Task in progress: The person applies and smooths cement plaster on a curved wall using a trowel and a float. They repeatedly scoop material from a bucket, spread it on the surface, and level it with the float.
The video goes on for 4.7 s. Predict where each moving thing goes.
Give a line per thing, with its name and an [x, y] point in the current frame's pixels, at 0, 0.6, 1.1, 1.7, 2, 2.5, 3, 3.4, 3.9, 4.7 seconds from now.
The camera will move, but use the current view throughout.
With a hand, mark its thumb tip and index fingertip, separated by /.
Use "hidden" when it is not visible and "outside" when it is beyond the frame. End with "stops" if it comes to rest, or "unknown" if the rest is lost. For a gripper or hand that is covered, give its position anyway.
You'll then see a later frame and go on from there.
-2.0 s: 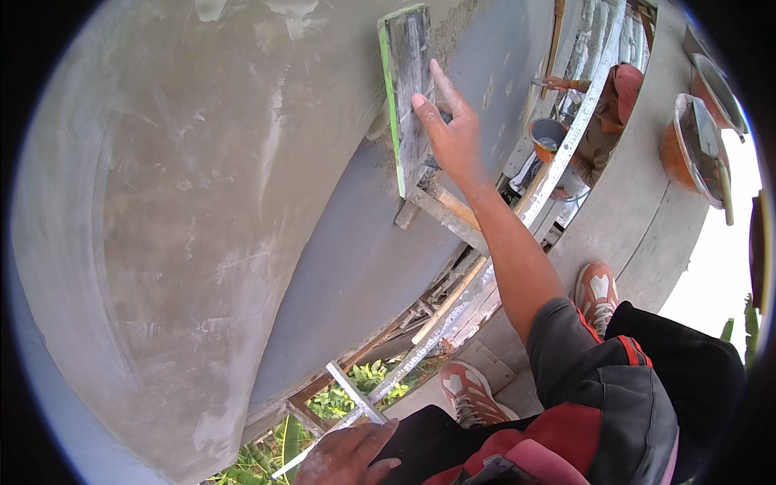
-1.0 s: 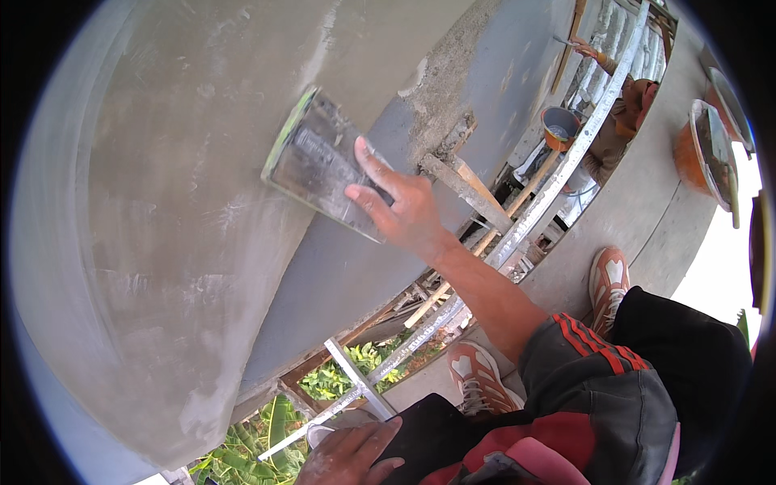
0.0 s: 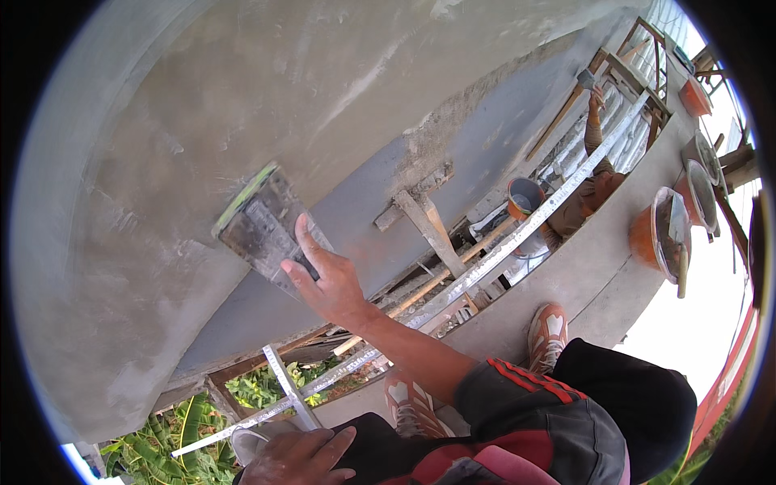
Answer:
green plastering float: [274, 236] [465, 70] [449, 98] [256, 310] [412, 237] [353, 290] [302, 349] [318, 364] stops
left hand: [342, 479]/[343, 434] [384, 449]/[388, 399] [358, 464]/[361, 418] outside/[326, 447] [334, 475]/[330, 436] [333, 373]/[326, 337] [285, 375]/[278, 349] [290, 399]/[284, 373] stops
right hand: [296, 250]/[321, 198] [467, 93]/[498, 65] [451, 100]/[468, 82] [282, 319]/[275, 270] [420, 226]/[407, 211] [349, 291]/[339, 267] [337, 285]/[332, 255] [367, 180]/[379, 144] [366, 176]/[376, 146] [362, 176]/[372, 167]

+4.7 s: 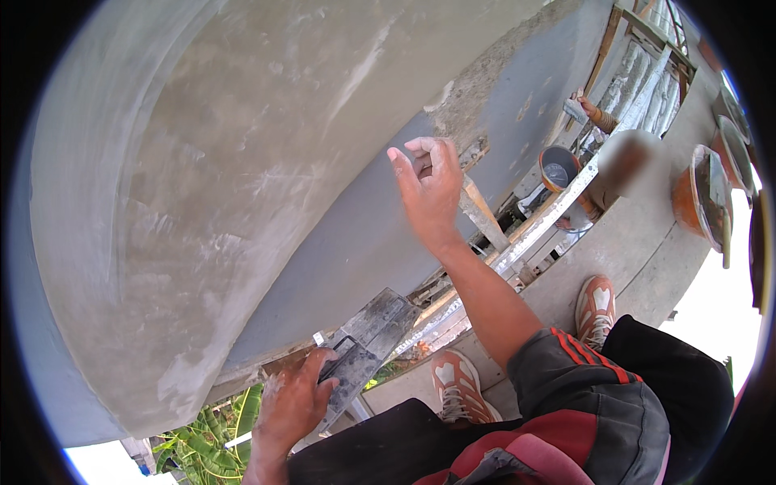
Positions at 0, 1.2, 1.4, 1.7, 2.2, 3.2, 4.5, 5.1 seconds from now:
green plastering float: [361, 348] [360, 353] [360, 353] [359, 354] [358, 351] [391, 280] [414, 147] [390, 173]
left hand: [334, 383]/[329, 357] [337, 384]/[333, 359] [338, 385]/[333, 359] [337, 383]/[333, 359] [335, 382]/[331, 357] [396, 399]/[406, 364] [362, 450]/[377, 406] [359, 447]/[370, 400]
right hand: [395, 154]/[403, 145] [400, 147]/[407, 144] [395, 138]/[401, 134] [392, 137]/[398, 133] [411, 153]/[413, 151] [410, 271]/[411, 261] [422, 169]/[434, 147] [404, 183]/[417, 162]

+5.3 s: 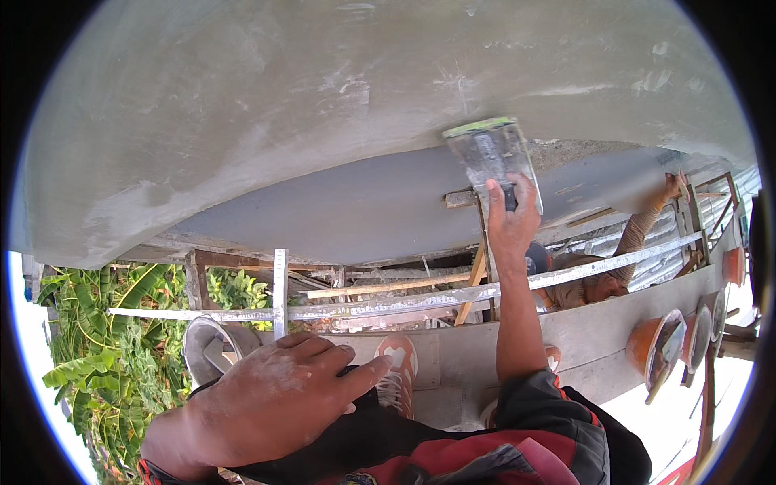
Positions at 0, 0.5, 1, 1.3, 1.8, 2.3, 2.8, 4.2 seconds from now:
green plastering float: [495, 162] [524, 145] [538, 172] [478, 158] [529, 162] [467, 185] [458, 180] [559, 138]
left hand: [344, 407]/[383, 355] [350, 408]/[385, 356] [350, 416]/[385, 363] [345, 412]/[383, 359] [334, 414]/[368, 359] [300, 394]/[339, 347] [304, 390]/[342, 348] [341, 379]/[375, 322]
right hand: [490, 182]/[510, 174] [513, 165]/[528, 164] [507, 177]/[521, 177] [477, 174]/[494, 170] [521, 176]/[538, 177] [464, 187]/[489, 184] [446, 181]/[480, 172] [558, 147]/[581, 136]

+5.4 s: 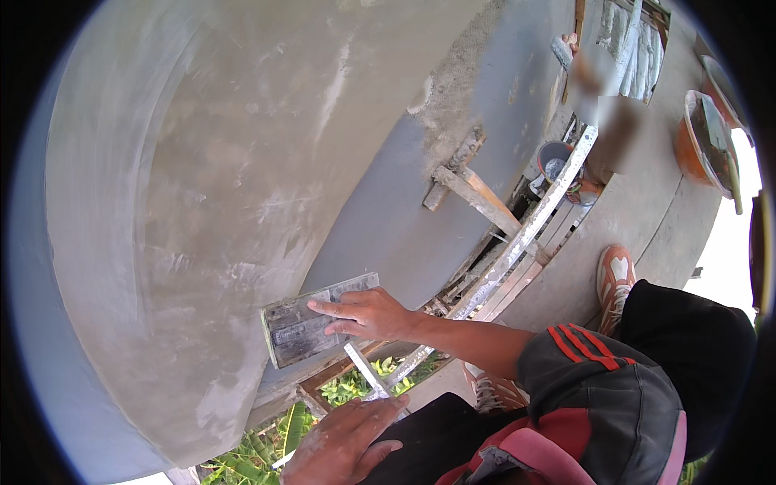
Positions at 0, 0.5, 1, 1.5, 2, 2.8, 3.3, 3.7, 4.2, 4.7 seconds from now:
green plastering float: [321, 319] [429, 194] [401, 150] [344, 257] [393, 162] [404, 179] [340, 264] [393, 217] [308, 276] [323, 238]
left hand: [394, 449]/[399, 401] [384, 438]/[388, 384] [361, 438]/[360, 387] [365, 443]/[366, 390] [371, 444]/[361, 388] [363, 457]/[357, 415] [370, 466]/[360, 424] [365, 459]/[362, 417] [375, 457]/[375, 414] [382, 447]/[389, 400]
right hand: [332, 323]/[314, 286] [441, 174]/[420, 177] [415, 136]/[392, 138] [354, 230]/[339, 241] [401, 144]/[376, 147] [408, 166]/[391, 166] [341, 249]/[326, 256] [394, 217]/[415, 193] [321, 302]/[317, 262] [334, 267]/[332, 228]

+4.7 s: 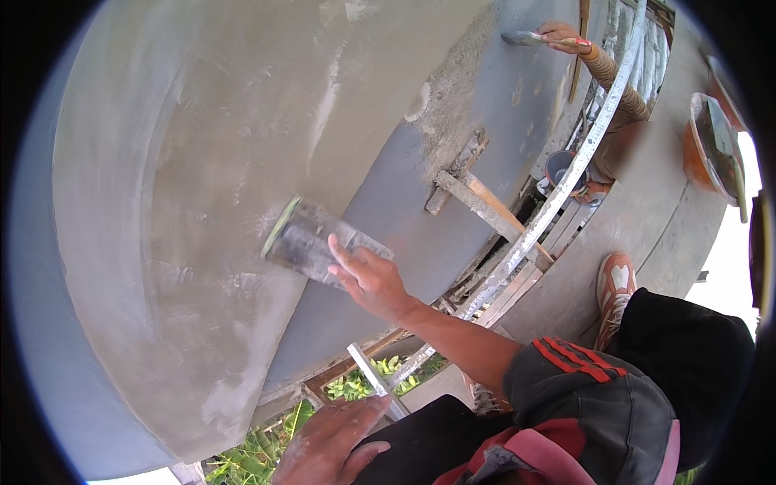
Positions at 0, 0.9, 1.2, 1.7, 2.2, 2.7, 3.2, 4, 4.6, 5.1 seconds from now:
green plastering float: [324, 246] [439, 107] [335, 188] [384, 151] [362, 161] [351, 225] [506, 28] [324, 305] [406, 146] [366, 199]
left hand: [375, 447]/[381, 403] [364, 442]/[366, 399] [370, 444]/[368, 402] [374, 455]/[365, 408] [378, 444]/[377, 395] [407, 424]/[414, 367] [387, 419]/[392, 367] [363, 451]/[363, 408] [363, 449]/[357, 396] [355, 449]/[362, 406]
right hand: [334, 274]/[332, 237] [425, 126]/[446, 95] [347, 227]/[356, 182] [375, 182]/[394, 139] [380, 180]/[377, 144] [361, 238]/[336, 219] [503, 19]/[517, 1] [341, 309]/[335, 270] [421, 127]/[405, 131] [373, 186]/[359, 196]

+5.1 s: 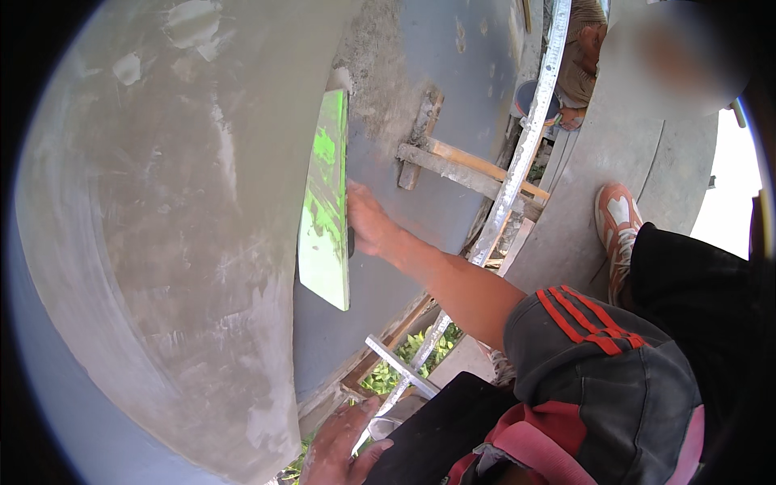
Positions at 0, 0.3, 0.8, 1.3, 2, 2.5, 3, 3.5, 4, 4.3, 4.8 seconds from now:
green plastering float: [325, 200] [358, 186] [325, 246] [350, 174] [366, 205] [441, 181] [563, 203] [461, 178] [429, 169] [380, 216] [345, 230]
left hand: [374, 446]/[369, 407] [378, 442]/[366, 400] [387, 455]/[369, 416] [383, 450]/[369, 415] [388, 452]/[379, 417] [234, 357]/[192, 329] [62, 345]/[38, 342] [62, 337]/[35, 332] [204, 319]/[146, 260] [487, 412]/[507, 359] [416, 453]/[427, 405]
right hand: [328, 185]/[317, 199] [360, 170]/[344, 175] [321, 232]/[311, 240] [351, 157]/[336, 164] [374, 184]/[361, 192] [449, 159]/[435, 170] [578, 205]/[565, 202] [485, 191]/[480, 181] [437, 182]/[452, 148] [382, 234]/[395, 192] [346, 251]/[357, 206]

